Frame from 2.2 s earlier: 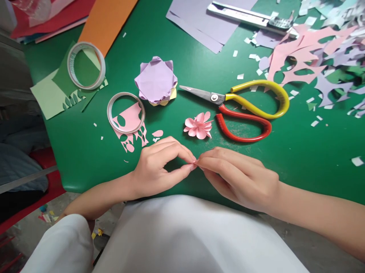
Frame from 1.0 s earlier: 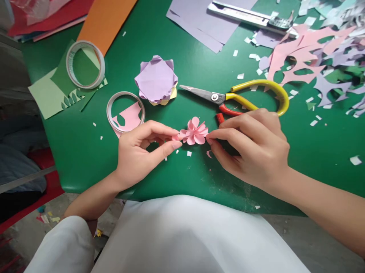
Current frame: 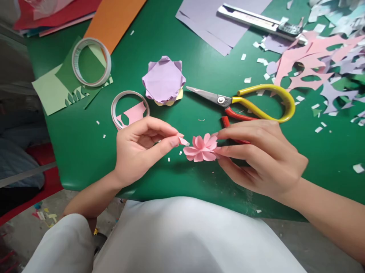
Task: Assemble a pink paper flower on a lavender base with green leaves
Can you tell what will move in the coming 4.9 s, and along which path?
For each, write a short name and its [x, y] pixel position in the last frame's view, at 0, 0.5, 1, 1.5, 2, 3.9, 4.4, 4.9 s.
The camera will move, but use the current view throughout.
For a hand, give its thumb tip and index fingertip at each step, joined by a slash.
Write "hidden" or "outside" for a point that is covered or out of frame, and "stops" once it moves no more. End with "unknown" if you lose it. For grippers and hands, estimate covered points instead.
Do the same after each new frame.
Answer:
pink paper flower: [201, 149] [205, 157] [211, 155] [196, 161] [199, 159] [203, 180] [204, 183] [207, 184]
small pink paper petal: [183, 141] [185, 148] [187, 156] [191, 154] [186, 149] [200, 165] stops
left hand: [183, 138]/[177, 134] [183, 143]/[182, 142] [188, 148]/[178, 147] [192, 148]/[184, 148] [191, 142]/[179, 143] [197, 165]/[198, 174] [198, 174]/[201, 176] [195, 172]/[200, 190]
right hand: [215, 147]/[218, 156] [215, 154]/[219, 162] [212, 158]/[221, 171] [209, 162]/[204, 167] [204, 164]/[205, 162] unknown

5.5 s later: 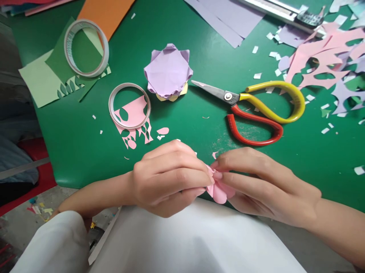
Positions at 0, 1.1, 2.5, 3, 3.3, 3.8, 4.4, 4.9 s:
pink paper flower: [218, 186] [208, 156] [205, 154] [202, 147] [204, 148] [214, 133] [213, 130] [211, 128]
small pink paper petal: [210, 174] [196, 159] hidden hidden hidden hidden hidden hidden
left hand: [205, 180]/[209, 194] [201, 153]/[203, 154] [198, 156]/[203, 148] [197, 148]/[197, 140] [203, 151]/[196, 142] [192, 141]/[185, 131] [190, 139]/[185, 134] [192, 139]/[184, 135]
right hand: [218, 175]/[213, 179] [206, 161]/[210, 157] [205, 163]/[205, 156] [214, 157]/[220, 137] [216, 151]/[223, 156] [228, 129]/[230, 133] [243, 119]/[238, 123] [225, 129]/[226, 129]

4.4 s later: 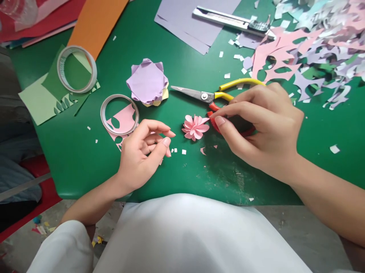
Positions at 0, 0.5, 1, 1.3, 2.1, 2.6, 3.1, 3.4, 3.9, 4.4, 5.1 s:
pink paper flower: [195, 127] [194, 126] [190, 124] [190, 123] [190, 123] [188, 123] [174, 100] [129, 80] [133, 82] [129, 81] [123, 44]
left hand: [173, 138]/[169, 134] [175, 137]/[169, 135] [172, 138]/[169, 134] [171, 139]/[169, 135] [136, 121]/[133, 123] [135, 121]/[126, 102] [152, 108]/[128, 64] [149, 107]/[129, 76] [144, 108]/[128, 80] [139, 108]/[132, 84] [134, 124]/[134, 126]
right hand: [218, 114]/[215, 119] [206, 126]/[208, 126] [204, 124]/[204, 125] [202, 128]/[205, 127] [225, 112]/[230, 109] [199, 127]/[205, 124] [191, 99]/[199, 109] [150, 73]/[155, 84] [156, 79]/[160, 87] [155, 80]/[157, 88] [170, 50]/[173, 63]

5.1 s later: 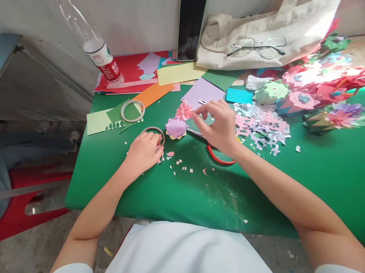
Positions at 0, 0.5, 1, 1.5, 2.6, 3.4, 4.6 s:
pink paper flower: [184, 111] [197, 122] stops
lavender folded paper base: [176, 127] [176, 127] [176, 127] [176, 127] [176, 127] [176, 127] [199, 175]
thin white tape roll: [152, 139] [144, 127] [156, 130] [176, 147] [183, 149] [143, 134] [146, 139]
scissors with yellow and red handles: [209, 141] [209, 141] [213, 141] [227, 153] [214, 159] [215, 145] [208, 149]
left hand: [160, 145]/[159, 147] [153, 135]/[151, 137] [165, 146]/[156, 136] [181, 166]/[183, 154] [176, 166]/[191, 177] [149, 139]/[157, 133] [187, 165]/[192, 166]
right hand: [195, 114]/[195, 119] [208, 122]/[207, 125] [230, 152]/[227, 149] [212, 152]/[234, 150] [218, 151]/[226, 155] [223, 145]/[223, 140] [198, 184]/[194, 165]

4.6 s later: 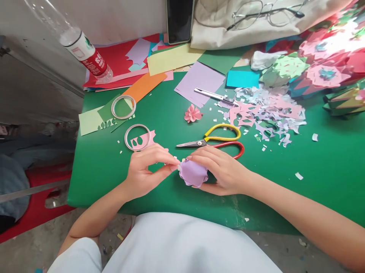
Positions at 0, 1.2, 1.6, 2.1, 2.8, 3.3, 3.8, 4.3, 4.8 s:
thin white tape roll: [137, 137] [137, 137] [137, 137] [137, 137] [137, 137] [138, 137] [152, 130] [165, 140] [172, 142]
scissors with yellow and red handles: [205, 143] [205, 143] [205, 143] [205, 143] [205, 143] [204, 143] [211, 142] [210, 151] [207, 152]
small piece of white tape: [179, 166] hidden hidden hidden [187, 168] stops
left hand: [176, 164]/[180, 166] [186, 166]/[189, 171] [184, 165]/[189, 169] [184, 164]/[187, 168] [183, 158]/[188, 160] [148, 144]/[146, 146] [152, 140]/[144, 135] [169, 154]/[168, 145] [171, 157]/[172, 159]
right hand: [193, 182]/[187, 162] [190, 177]/[186, 162] [191, 175]/[187, 162] [192, 175]/[187, 161] [191, 175]/[186, 153] [216, 152]/[211, 139] [222, 147]/[214, 141] [203, 154]/[214, 146] [198, 157]/[213, 144]

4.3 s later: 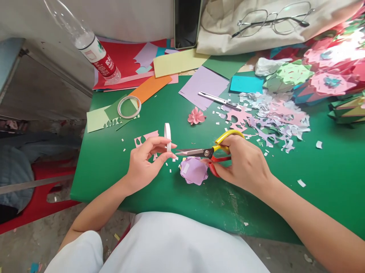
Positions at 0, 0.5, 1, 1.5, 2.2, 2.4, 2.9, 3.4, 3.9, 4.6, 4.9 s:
thin white tape roll: [168, 140] [175, 142] [181, 142] [180, 141] [181, 140] [179, 140] [180, 142] [162, 129] [151, 133] stops
scissors with yellow and red handles: [212, 152] [208, 153] [211, 152] [211, 151] [212, 156] [211, 157] [211, 157] [225, 136] [205, 143] stops
small piece of white tape: hidden hidden hidden hidden hidden hidden [182, 156] [168, 151] [175, 151] [188, 167] [187, 169]
left hand: [171, 153]/[170, 144] [173, 156]/[174, 158] [181, 162]/[182, 154] [174, 157]/[177, 169] [178, 159]/[185, 154] [176, 159]/[185, 161] [177, 161]/[183, 166] [162, 145]/[170, 148] [174, 153]/[176, 156] [187, 165]/[188, 169] [188, 165]/[190, 170]
right hand: [204, 156]/[215, 148] [199, 158]/[214, 145] [203, 154]/[220, 144] [214, 145]/[233, 150] [207, 152]/[230, 156] [204, 154]/[227, 155] [214, 146]/[233, 158] [226, 136]/[241, 136] [213, 147]/[213, 141] [191, 179]/[193, 156] [194, 176]/[191, 160]

